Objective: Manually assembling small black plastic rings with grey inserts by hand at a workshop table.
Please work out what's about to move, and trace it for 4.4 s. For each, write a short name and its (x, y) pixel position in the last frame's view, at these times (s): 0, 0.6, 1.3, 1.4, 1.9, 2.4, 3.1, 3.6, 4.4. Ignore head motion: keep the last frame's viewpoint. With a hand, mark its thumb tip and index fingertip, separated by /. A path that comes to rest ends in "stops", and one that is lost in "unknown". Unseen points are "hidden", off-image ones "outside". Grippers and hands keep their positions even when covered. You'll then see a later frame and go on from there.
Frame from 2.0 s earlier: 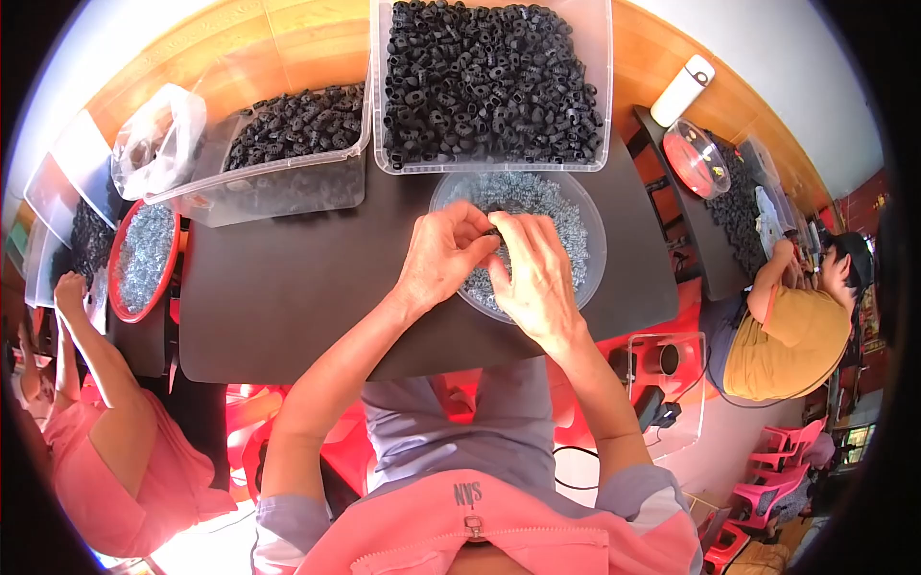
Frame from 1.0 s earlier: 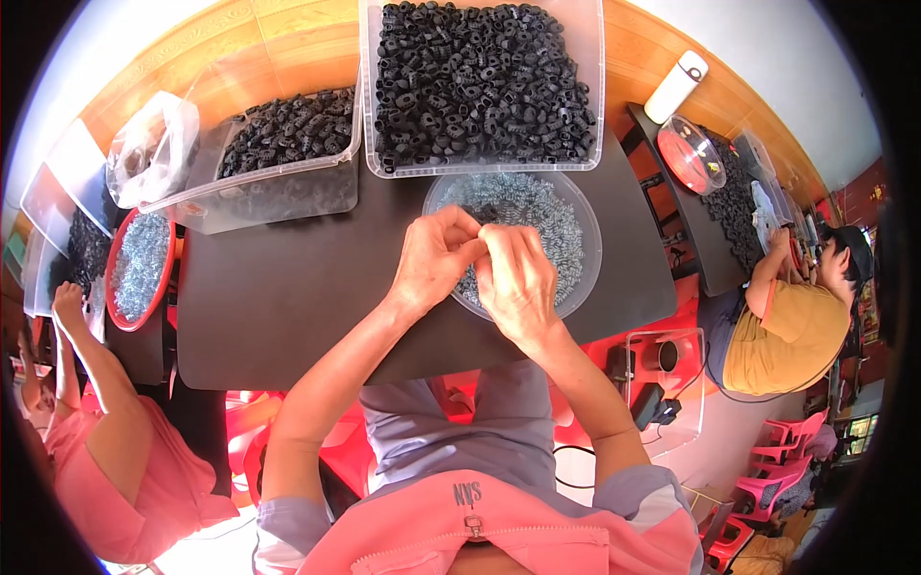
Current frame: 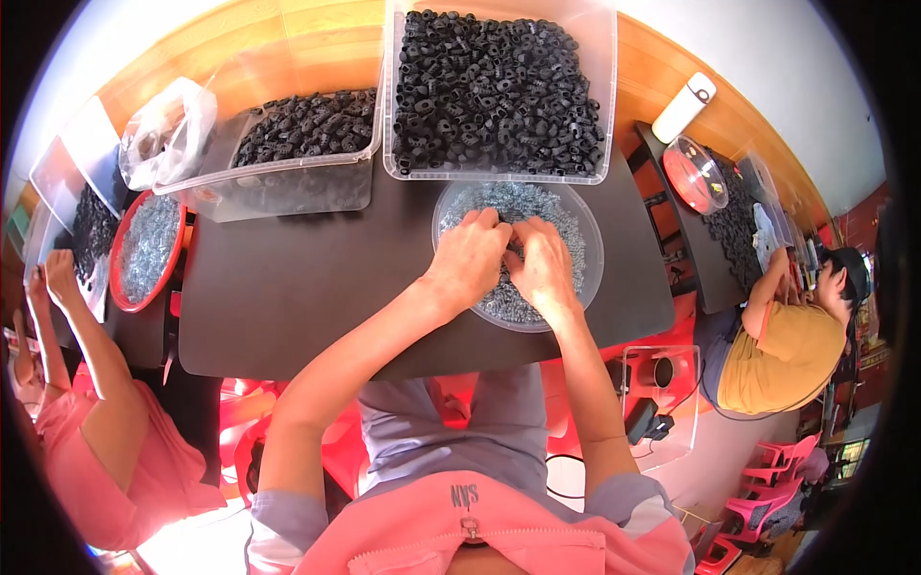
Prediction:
black plastic ring: hidden (486, 211) (494, 223) (495, 224) (500, 227) (503, 229) (504, 228) (500, 226) (488, 226)
left hand: (493, 250)/(503, 235) (474, 213)/(483, 201) (484, 229)/(492, 214) (487, 228)/(495, 216) (494, 230)/(503, 220) (494, 232)/(504, 220) (496, 230)/(506, 220) (492, 226)/(507, 220) (506, 232)/(507, 230)
right hand: (507, 250)/(511, 240) (497, 262)/(501, 250) (510, 248)/(506, 237) (512, 244)/(507, 234) (517, 231)/(512, 221) (524, 229)/(517, 217) (524, 230)/(521, 221) (518, 237)/(527, 225) (516, 242)/(522, 231)

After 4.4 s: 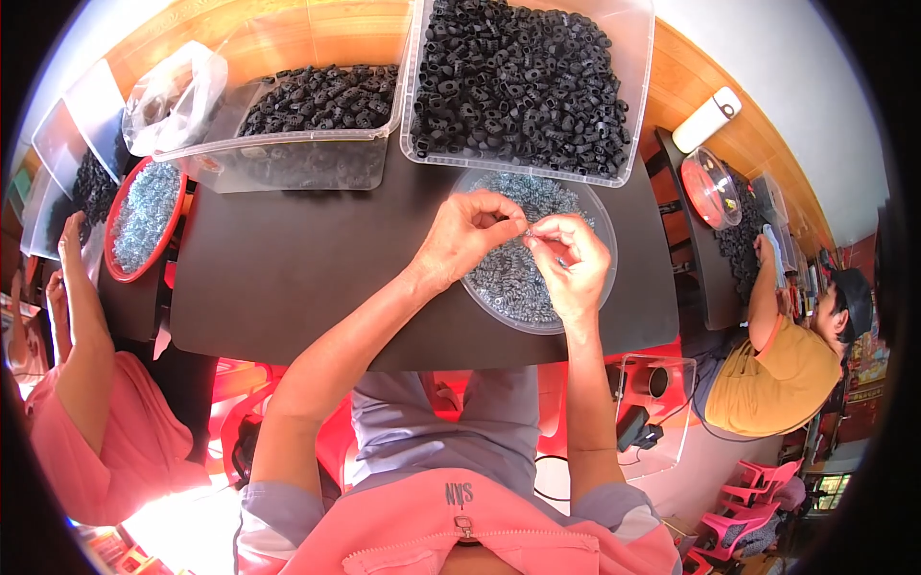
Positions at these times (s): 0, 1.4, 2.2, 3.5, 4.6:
right hand: (530, 238)/(537, 227) (541, 231)/(562, 216) (538, 234)/(555, 219) (531, 242)/(545, 217) (619, 251)/(624, 230)

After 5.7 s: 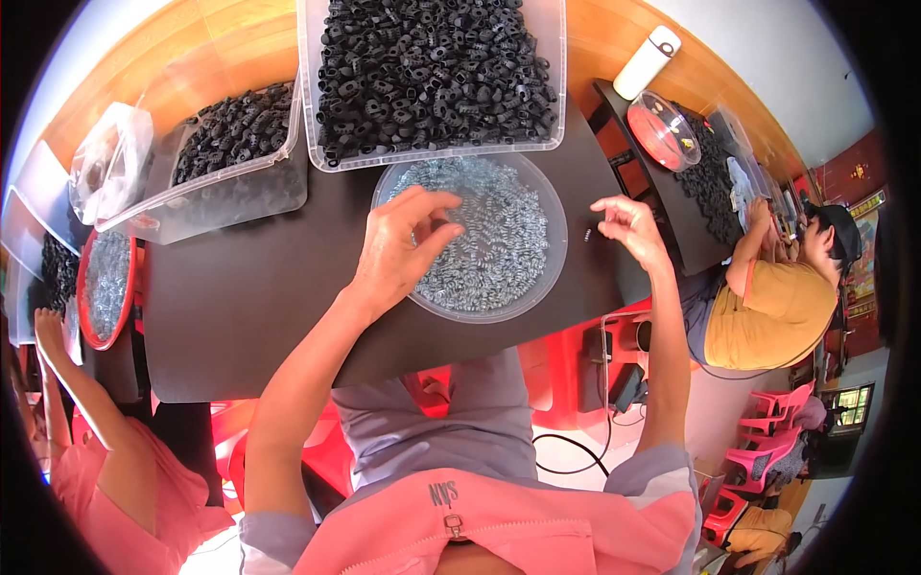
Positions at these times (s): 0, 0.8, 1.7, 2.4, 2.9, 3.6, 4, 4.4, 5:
black plastic ring: hidden (451, 205) (458, 214) (459, 213) (424, 209) (411, 233) (406, 229) (405, 228) (409, 241)
small grey metal insert: (587, 234) (515, 221) hidden hidden hidden hidden hidden hidden hidden
black plastic ring: hidden hidden hidden hidden hidden hidden hidden (434, 212) (419, 241)
left hand: (456, 231)/(456, 204) (455, 210)/(457, 196) (463, 224)/(461, 211) (461, 224)/(459, 208) (426, 220)/(422, 206) (415, 241)/(413, 228) (408, 237)/(406, 224) (405, 237)/(407, 221) (409, 249)/(414, 236)
right hand: (600, 228)/(595, 213) (512, 225)/(519, 209) (470, 209)/(481, 205) (466, 219)/(469, 211) (456, 111)/(457, 100) (430, 67)/(426, 58) (414, 67)/(422, 58) (441, 210)/(434, 194) (429, 240)/(421, 227)

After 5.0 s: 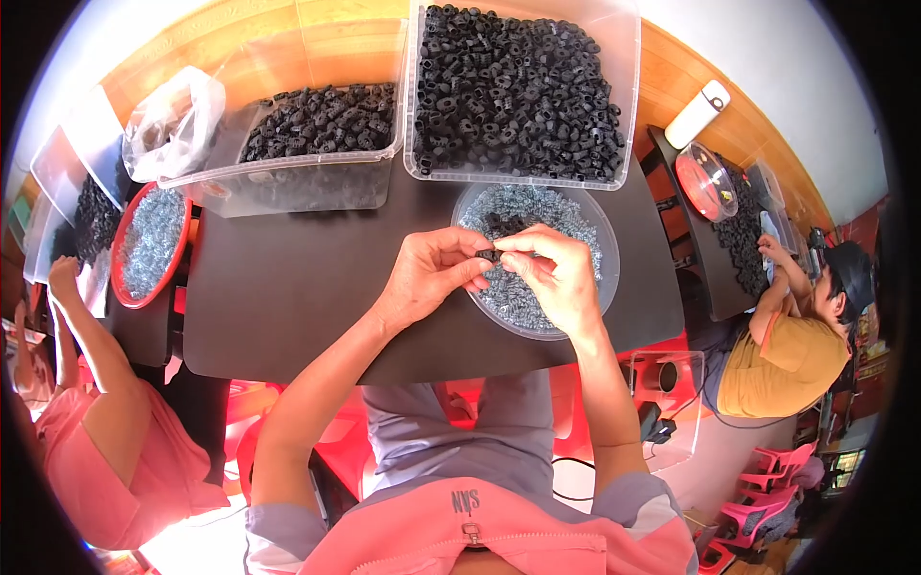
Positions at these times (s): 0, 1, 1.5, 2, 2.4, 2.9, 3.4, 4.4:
black plastic ring: (485, 254) hidden hidden (303, 42) hidden hidden hidden hidden
black plastic ring: (497, 256) hidden hidden (316, 34) hidden hidden hidden hidden
left hand: (485, 262)/(489, 251) (474, 251)/(474, 252) (472, 248)/(472, 248) (309, 60)/(299, 28) (503, 211)/(509, 198) (512, 225)/(514, 217) (511, 237)/(508, 226) (524, 255)/(527, 234)
right hand: (506, 256)/(500, 243) (476, 266)/(475, 237) (473, 262)/(476, 224) (585, 245)/(588, 235) (571, 251)/(570, 245) (548, 239)/(546, 228) (544, 235)/(542, 227) (554, 227)/(553, 216)

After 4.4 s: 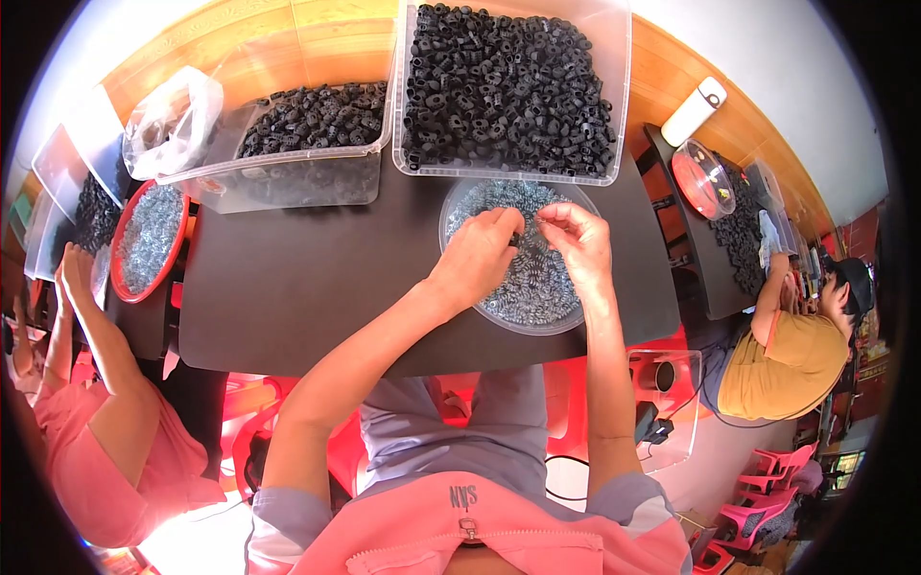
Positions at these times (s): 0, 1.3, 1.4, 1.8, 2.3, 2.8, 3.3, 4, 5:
black plastic ring: (514, 239) (494, 234) (492, 232) (501, 224) stops
small grey metal insert: hidden hidden hidden (538, 223) (546, 220) (530, 226) (562, 240) hidden hidden
left hand: (513, 251)/(516, 230) (492, 243)/(495, 229) (495, 241)/(496, 227) (504, 236)/(502, 223) (506, 235)/(505, 222) (507, 230)/(513, 218) (506, 228)/(513, 217) (506, 232)/(513, 221) (506, 227)/(515, 213)
right hand: (543, 223)/(542, 212) (538, 247)/(539, 242) (538, 242)/(540, 239) (543, 222)/(539, 227) (553, 221)/(550, 219) (543, 228)/(533, 224) (569, 251)/(564, 237) (540, 242)/(541, 237) (534, 237)/(538, 233)

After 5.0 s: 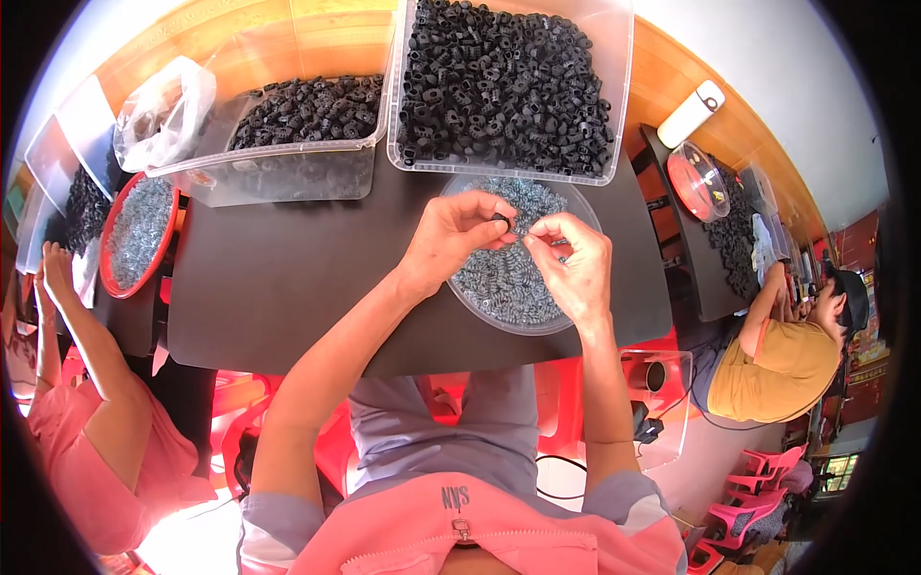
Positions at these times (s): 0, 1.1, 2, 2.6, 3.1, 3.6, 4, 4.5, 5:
black plastic ring: (501, 221) (511, 227) (516, 230) (507, 217) (512, 229) (513, 234) stops
black plastic ring: hidden hidden hidden (542, 138) (538, 225) (539, 242) (534, 238) (532, 234) (525, 242)
left hand: (503, 226)/(513, 212) (510, 235)/(510, 222) (516, 237)/(518, 226) (509, 223)/(508, 214) (511, 233)/(516, 224) (510, 238)/(515, 227) (511, 239)/(516, 227) (516, 243)/(521, 232) (513, 246)/(515, 238)
right hand: (532, 238)/(537, 234) (551, 142)/(552, 136) (541, 108)/(536, 102) (551, 139)/(542, 134) (550, 226)/(542, 220) (549, 238)/(535, 230) (543, 236)/(535, 226) (542, 235)/(534, 221) (531, 244)/(530, 235)

